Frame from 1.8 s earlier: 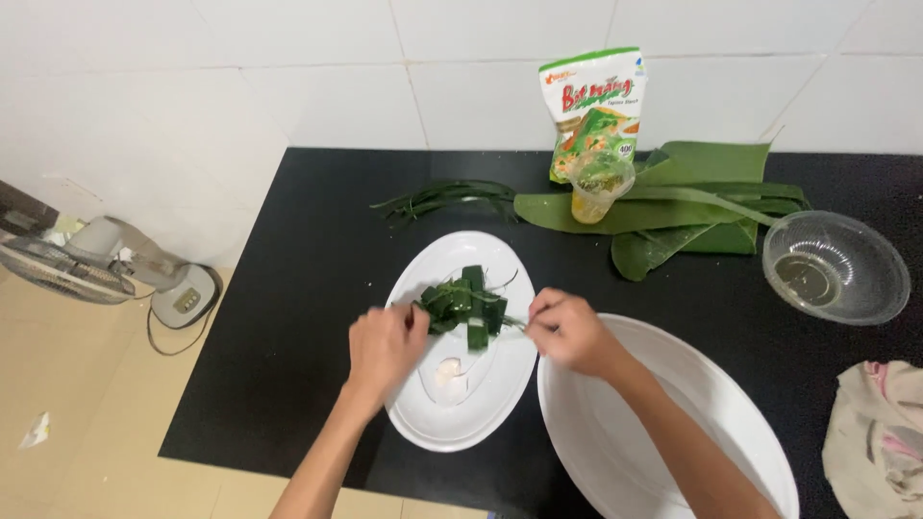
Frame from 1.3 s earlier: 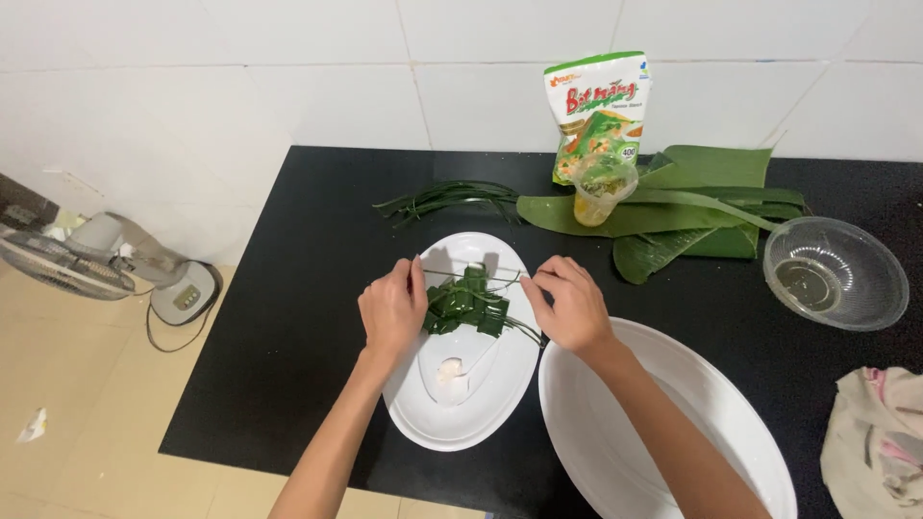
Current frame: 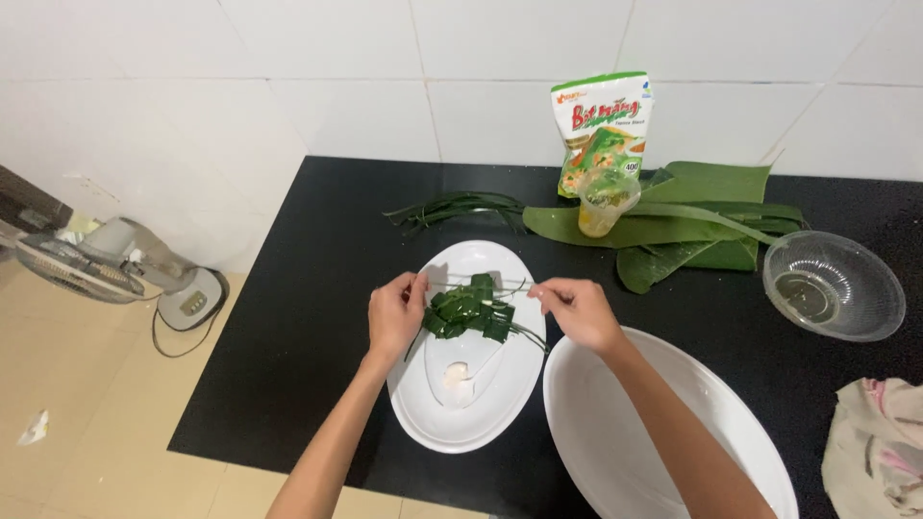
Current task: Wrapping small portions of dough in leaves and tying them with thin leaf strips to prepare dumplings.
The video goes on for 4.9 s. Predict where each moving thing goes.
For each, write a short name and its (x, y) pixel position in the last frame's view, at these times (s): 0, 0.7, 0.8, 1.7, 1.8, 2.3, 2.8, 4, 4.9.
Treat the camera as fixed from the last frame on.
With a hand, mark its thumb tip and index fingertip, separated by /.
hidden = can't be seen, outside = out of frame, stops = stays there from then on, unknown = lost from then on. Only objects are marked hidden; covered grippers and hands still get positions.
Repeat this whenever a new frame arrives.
thin green leaf strip: (503, 290) (501, 300) (506, 304) (578, 297) (616, 311) (750, 376) (723, 347) (675, 367) (674, 365)
empty white oval plate: (668, 435) (668, 435) (668, 435) (668, 435) (668, 435) (657, 447) (686, 411) (695, 393) (695, 393)
left hand: (421, 276)/(426, 297) (422, 290)/(419, 304) (418, 297)/(414, 311) (517, 339)/(489, 301) (580, 351)/(555, 312) (726, 351)/(728, 348) (696, 334)/(706, 321) (676, 346)/(690, 354) (655, 339)/(647, 361)
right hand: (537, 291)/(535, 310) (523, 303)/(521, 301) (528, 306)/(528, 304) (622, 295)/(625, 305) (659, 309)/(663, 320) (801, 490)/(835, 481) (801, 374)/(819, 368) (690, 358)/(687, 347) (708, 380)/(691, 400)

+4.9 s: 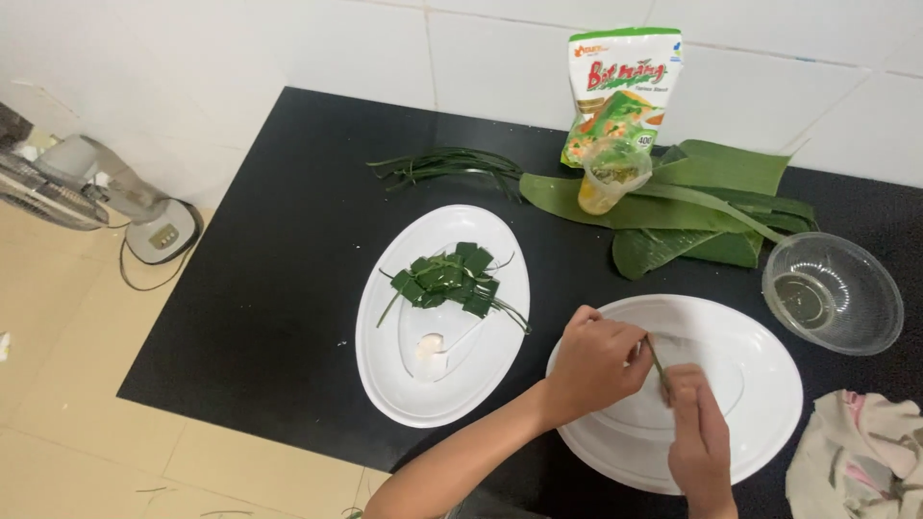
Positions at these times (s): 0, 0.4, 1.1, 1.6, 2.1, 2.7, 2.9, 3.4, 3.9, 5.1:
small leaf-wrapped dumpling: (470, 259) (470, 259) (485, 235) (648, 318) (728, 407) (689, 378) (667, 354) (657, 355) hidden (618, 306)
thin green leaf strip: (658, 366) (671, 409) (694, 480) (675, 467) (696, 471) (724, 474) (731, 476) hidden hidden (692, 363)
left hand: (642, 337)/(629, 359) (570, 294)/(559, 308) (489, 242)/(481, 245) (656, 339)/(647, 322) (735, 423)/(742, 414) (695, 393)/(693, 388) (675, 369)/(677, 368) (657, 365)/(658, 362) unknown
right hand: (690, 385)/(669, 403) (762, 417)/(742, 456) (745, 434)/(705, 460) (705, 455)/(707, 471) (745, 424)/(754, 404) (758, 420)/(763, 420) (733, 418)/(736, 418) (447, 368)/(460, 374) (412, 353)/(429, 353) (665, 306)/(661, 302)

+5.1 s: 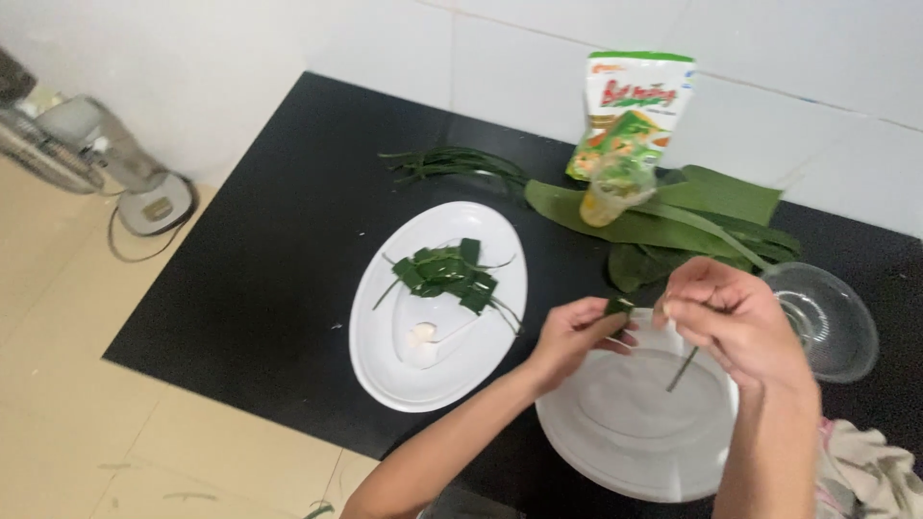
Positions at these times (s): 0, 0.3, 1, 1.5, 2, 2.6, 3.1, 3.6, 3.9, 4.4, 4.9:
small leaf-wrapped dumpling: (617, 310) (630, 320) (632, 331) (619, 320) (614, 318) (611, 315) (625, 335) (628, 349) (627, 348) (633, 345) (630, 340)
thin green leaf strip: (685, 365) (669, 366) (600, 315) (635, 334) (634, 343) (627, 355) (633, 352) (617, 325) (618, 324) (643, 355) (640, 352)
left hand: (622, 320)/(626, 325) (636, 338)/(630, 314) (632, 329)/(641, 344) (619, 315)/(625, 310) (612, 313)/(609, 315) (605, 310)/(602, 319) (622, 327)/(620, 325) (617, 332)/(627, 343) (623, 334)/(631, 340) (619, 333)/(632, 332) (616, 327)/(626, 318)
right hand: (665, 310)/(660, 306) (659, 302)/(667, 297) (653, 353)/(652, 353) (672, 377)/(665, 380) (664, 411)/(640, 395) (652, 394)/(648, 423) (652, 364)/(647, 356) (637, 344)/(639, 333) (634, 346)/(639, 331) (657, 351)/(651, 355) (650, 360)/(649, 362)

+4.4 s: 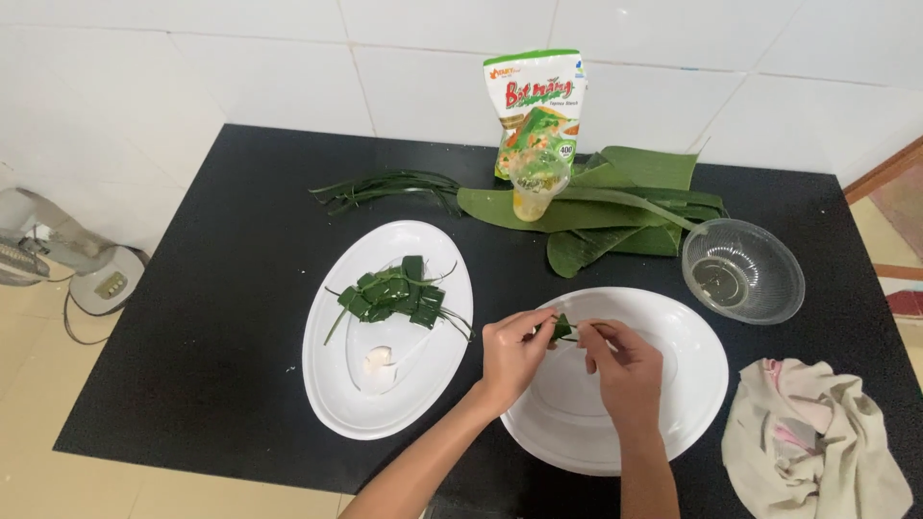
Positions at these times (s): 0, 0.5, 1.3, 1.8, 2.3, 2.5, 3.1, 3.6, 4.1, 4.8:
small leaf-wrapped dumpling: (561, 329) (557, 324) (582, 330) (581, 333) (560, 326) (558, 324) (538, 313) (537, 316) (428, 293) (406, 293)
thin green leaf strip: (571, 336) (567, 334) (573, 318) (564, 344) (571, 345) (568, 353) (541, 350) (550, 350) (466, 305) (442, 299)
left hand: (547, 320)/(558, 316) (542, 314)/(550, 304) (567, 330)/(569, 324) (566, 321)/(570, 336) (545, 305)/(558, 311) (540, 301)/(553, 306) (507, 285)/(521, 293) (508, 282)/(520, 289) (395, 267)/(407, 274) (382, 288)/(377, 288)
right hand: (582, 330)/(577, 335) (577, 340)/(575, 342) (578, 330)/(582, 330) (568, 343)/(572, 341) (581, 372)/(583, 370) (575, 378)/(579, 378) (551, 385)/(553, 385) (581, 395)/(575, 394) (500, 313)/(502, 320) (470, 302)/(470, 307)

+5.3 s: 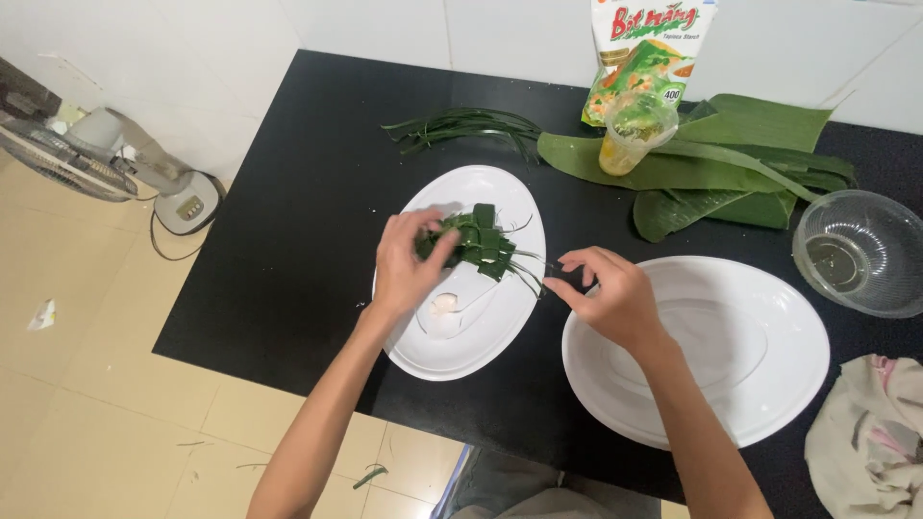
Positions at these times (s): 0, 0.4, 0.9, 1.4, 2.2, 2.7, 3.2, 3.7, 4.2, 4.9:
white plastic spoon: (467, 308) (467, 308) (467, 308) (467, 308) (466, 312) (488, 303) (487, 313) (490, 303) (474, 288) (463, 306)
left hand: (456, 239)/(444, 219) (496, 272)/(497, 238) (494, 266)/(495, 254) (497, 266)/(494, 255) (424, 325)/(418, 304) (426, 317)/(429, 294) (439, 320)/(433, 295) (432, 324)/(420, 291) (444, 325)/(428, 301) (441, 321)/(427, 297)
right hand: (554, 279)/(562, 265) (576, 304)/(587, 268) (573, 308)/(588, 285) (570, 318)/(581, 302) (472, 302)/(475, 310) (497, 307)/(498, 312) (491, 325)/(488, 317) (496, 314)/(495, 311) (490, 308)/(473, 299) (471, 311)/(467, 311)

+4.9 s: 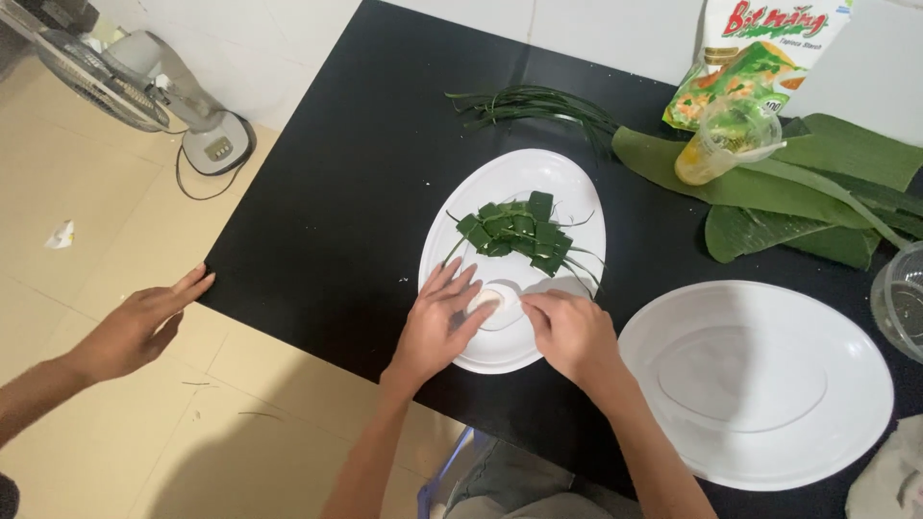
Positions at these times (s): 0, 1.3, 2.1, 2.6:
white plastic spoon: (518, 300) (516, 328) (526, 341) (526, 341)
small white dough piece: (486, 301) (485, 323) stops
left hand: (500, 314)/(485, 285) (467, 248)/(457, 228) (449, 258)/(441, 252) (473, 277)/(467, 257)
right hand: (530, 307)/(523, 305) (517, 329)/(525, 329) (575, 298)/(586, 299) (575, 288)/(585, 284)

